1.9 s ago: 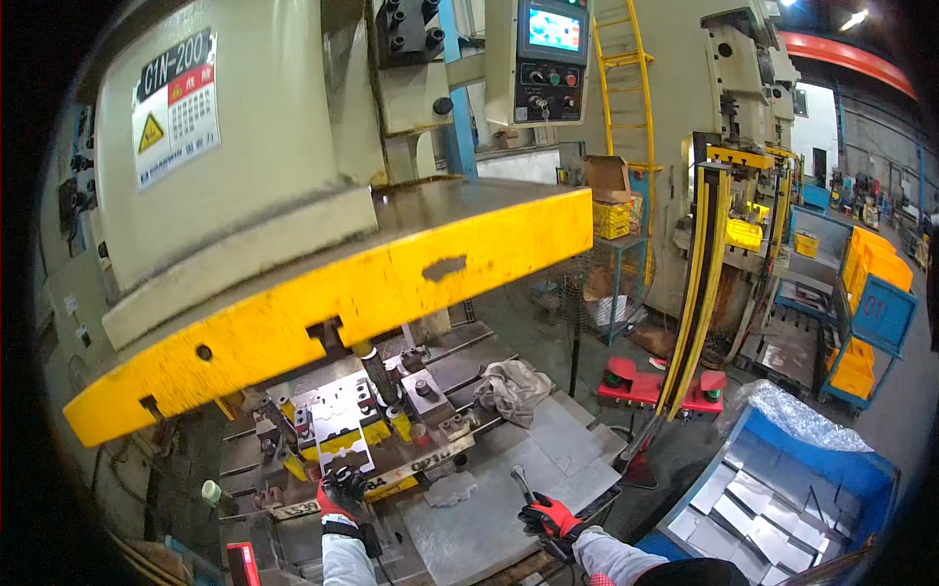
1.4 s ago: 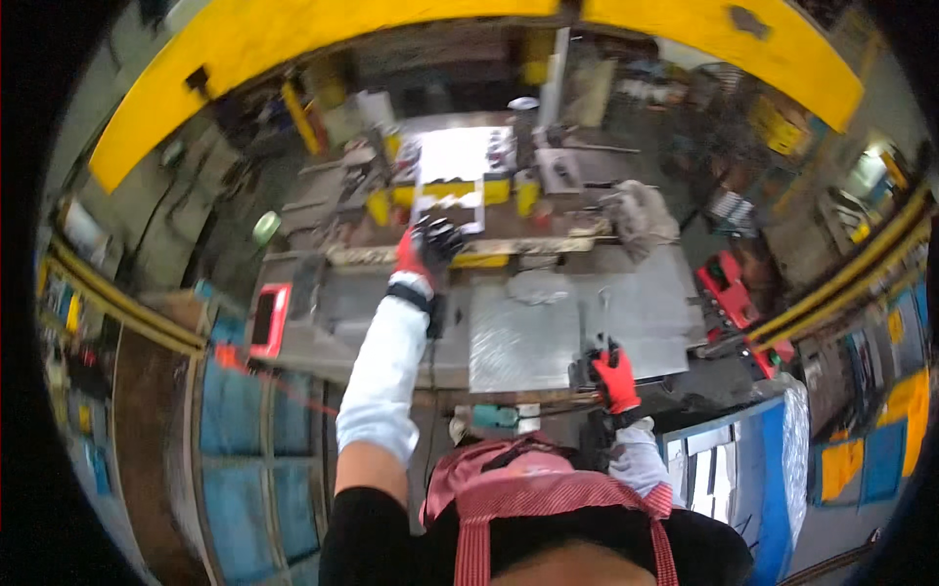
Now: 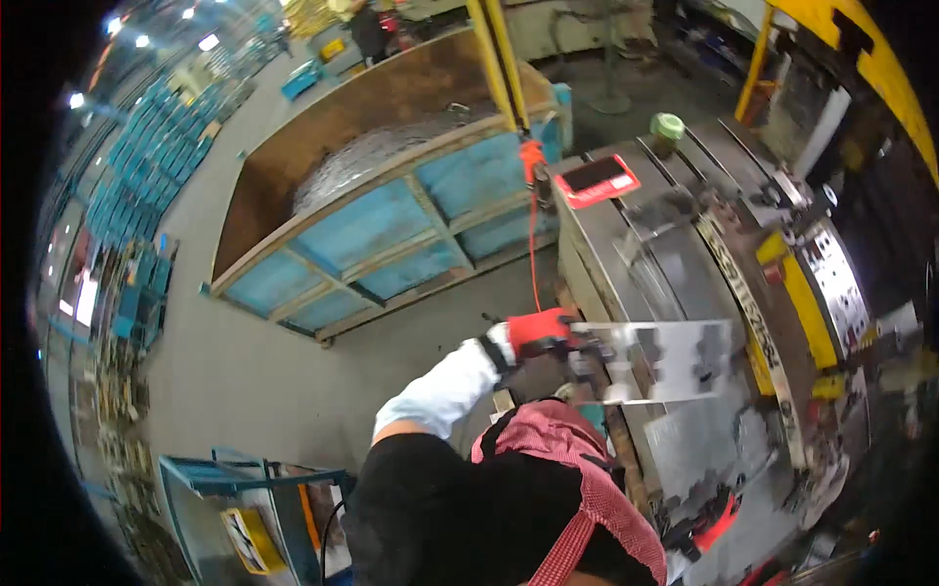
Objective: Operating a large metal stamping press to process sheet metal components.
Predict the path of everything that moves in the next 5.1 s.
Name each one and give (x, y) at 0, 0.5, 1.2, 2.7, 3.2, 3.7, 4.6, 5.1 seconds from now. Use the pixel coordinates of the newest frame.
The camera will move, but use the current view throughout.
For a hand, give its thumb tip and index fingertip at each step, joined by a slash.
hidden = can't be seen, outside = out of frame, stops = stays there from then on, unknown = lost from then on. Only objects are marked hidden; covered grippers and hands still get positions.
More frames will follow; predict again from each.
metal pickup wand: (745, 481) (740, 488) (737, 353) (784, 380) (794, 400) (739, 507) stops
rectangular metal sheet: (653, 360) (352, 135) hidden hidden hidden hidden hidden hidden
rectangular metal sheet: (678, 278) (678, 278) (678, 278) (827, 311) (817, 309) (815, 307) stops
left hand: (567, 349)/(580, 341) (486, 184)/(499, 189) (660, 364)/(664, 376) (788, 291)/(799, 311) (784, 309)/(791, 327) (785, 304)/(793, 314) (784, 299)/(793, 301) (785, 298)/(794, 302)
right hand: (728, 499)/(727, 492) (729, 496)/(735, 488) (731, 389)/(737, 374) (757, 421)/(764, 405) (767, 434)/(773, 422) (718, 508)/(719, 506) stops

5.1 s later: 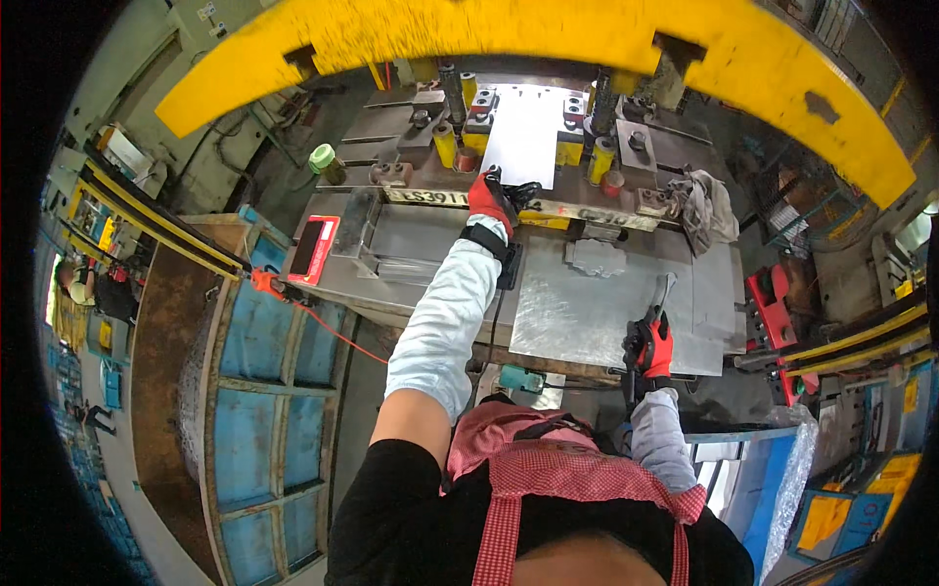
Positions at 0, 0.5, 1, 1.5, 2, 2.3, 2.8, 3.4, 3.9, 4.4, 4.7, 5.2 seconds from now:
metal pickup wand: (663, 303) (672, 306) (668, 303) (552, 117) (636, 253) (619, 284) (648, 300) stops
rectangular metal sheet: (524, 139) (537, 159) (531, 139) (528, 138) (527, 148) (534, 140) (523, 122) stops
small stamped metal plate: hidden hidden hidden (535, 95) (616, 205) (599, 258) stops
left hand: (497, 164)/(511, 157) (503, 167)/(517, 160) (504, 163)/(518, 157) (501, 167)/(523, 168) (500, 171)/(523, 173) (508, 163)/(526, 162) (504, 141)/(525, 138) (461, 323)/(453, 302) stops
right hand: (645, 323)/(648, 324) (650, 322)/(653, 324) (652, 325)/(655, 318) (557, 143)/(552, 142) (631, 292)/(633, 267) (622, 314)/(619, 308) (638, 331)/(643, 314) (639, 328)/(642, 313) (637, 327)/(637, 323) (638, 327)/(639, 326) (639, 327)/(638, 323) (637, 327)/(639, 317)

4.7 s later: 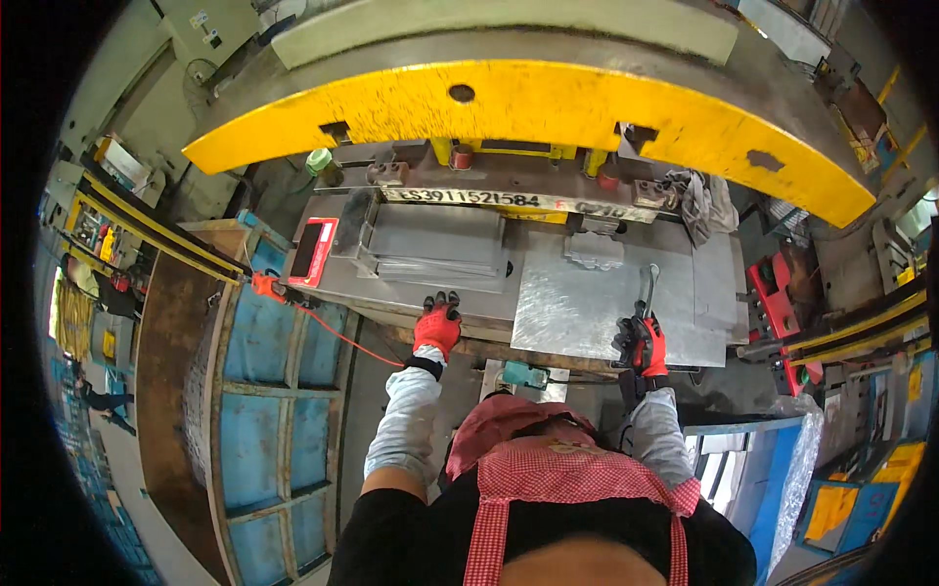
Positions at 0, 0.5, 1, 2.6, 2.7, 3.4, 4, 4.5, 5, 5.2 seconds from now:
metal pickup wand: (650, 293) (647, 295) (627, 228) (546, 271) (530, 270) (546, 133) (615, 225) (664, 303) stops
rectangular metal sheet: (518, 116) (518, 116) (518, 116) (458, 261) (467, 261) (520, 137) stops
left hand: (457, 318)/(453, 301) (455, 317)/(452, 302) (468, 286)/(463, 274) (412, 211)/(421, 212) (418, 212)/(427, 210) (493, 183)/(528, 194) (494, 172)/(526, 173) (493, 166)/(522, 169) stops
right hand: (637, 319)/(636, 315) (636, 319)/(637, 309) (619, 273)/(633, 240) (582, 322)/(585, 271) (573, 325)/(574, 272) (561, 161)/(550, 157) (611, 259)/(618, 235) (650, 326)/(644, 325) stops

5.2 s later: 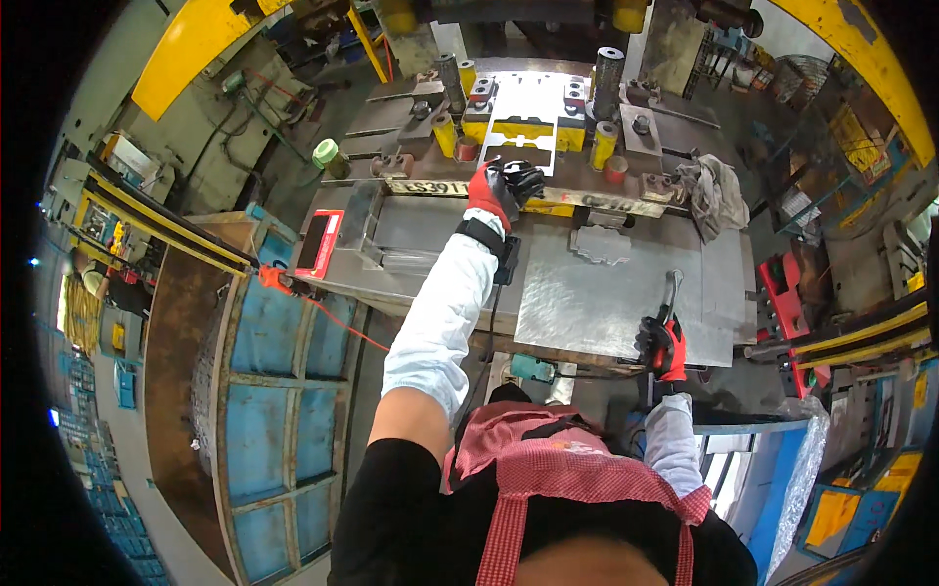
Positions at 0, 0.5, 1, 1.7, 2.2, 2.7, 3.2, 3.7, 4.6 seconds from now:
metal pickup wand: (671, 299) (671, 300) (669, 299) (569, 115) (619, 178) (641, 291) (608, 246) (516, 209) (511, 279)
rectangular metal sheet: (524, 125) (525, 131) (521, 125) (519, 127) (514, 132) (465, 222) (180, 342) hidden hidden
small stamped metal plate: hidden hidden hidden (519, 98) (587, 132) (600, 245) stops
left hand: (497, 159)/(525, 161) (496, 160)/(525, 162) (498, 158)/(526, 162) (498, 163)/(528, 166) (499, 171)/(529, 175) (424, 283)/(433, 277) (211, 356)/(221, 348) (430, 308)/(444, 306) (436, 268)/(449, 258)
right hand: (656, 323)/(651, 321) (656, 324)/(654, 320) (656, 323)/(656, 322) (577, 156)/(576, 142) (623, 229)/(620, 202) (637, 294)/(633, 286) (611, 280)/(609, 271) (539, 249)/(535, 222) (533, 316)/(526, 290)

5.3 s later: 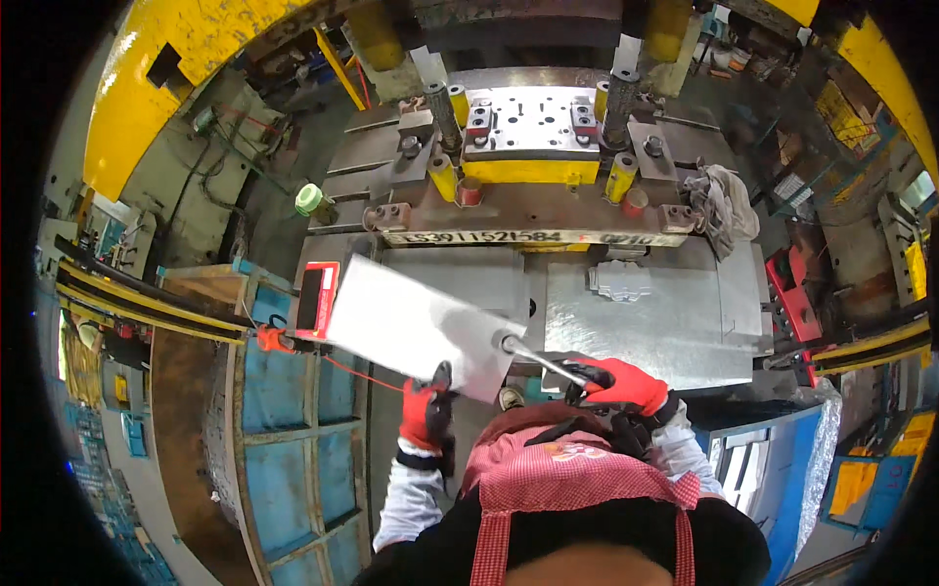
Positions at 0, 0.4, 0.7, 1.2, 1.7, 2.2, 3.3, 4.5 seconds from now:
metal pickup wand: (546, 363) (603, 270) (583, 249) (587, 240) (692, 320) (685, 319) (687, 320) (571, 142)
rectangular metal sheet: (425, 328) (537, 168) (532, 161) (529, 168) (537, 164) (534, 162) (535, 174) (538, 165)
left hand: (451, 389)/(451, 362) (501, 183)/(516, 185) (500, 173)/(515, 172) (504, 197)/(522, 187) (500, 194)/(518, 187) (500, 190)/(510, 182) (501, 190)/(516, 181) (507, 197)/(523, 188)
right hand: (589, 401)/(568, 360) (615, 332)/(608, 295) (605, 306)/(595, 284) (613, 289)/(612, 289) (679, 346)/(681, 329) (669, 350)/(676, 329) (671, 349)/(678, 329) (561, 158)/(551, 156)

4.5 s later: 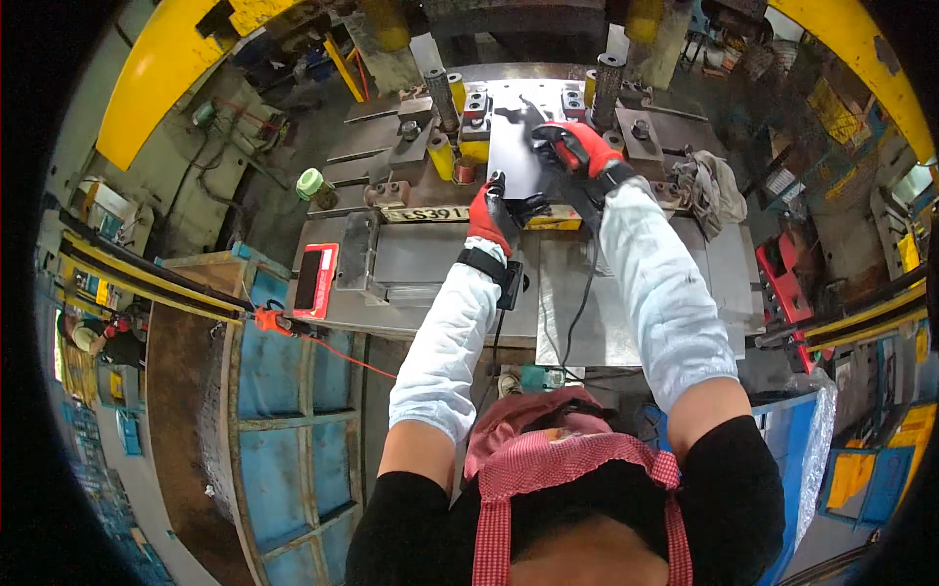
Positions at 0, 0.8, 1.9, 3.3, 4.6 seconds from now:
metal pickup wand: (543, 125) (634, 281) (662, 299) (665, 300) (631, 284)
rectangular metal sheet: (514, 149) (503, 128) (503, 123) (503, 123) (496, 151)
small stamped metal plate: (522, 113) (597, 255) (597, 255) (597, 255) hidden
left hand: (485, 179)/(500, 172) (478, 145)/(497, 143) (472, 343)/(465, 324) (473, 342)/(465, 325) (483, 182)/(488, 182)
right hand: (534, 139)/(524, 139) (637, 318)/(635, 298) (655, 329)/(652, 320) (656, 330)/(654, 314) (636, 316)/(633, 301)

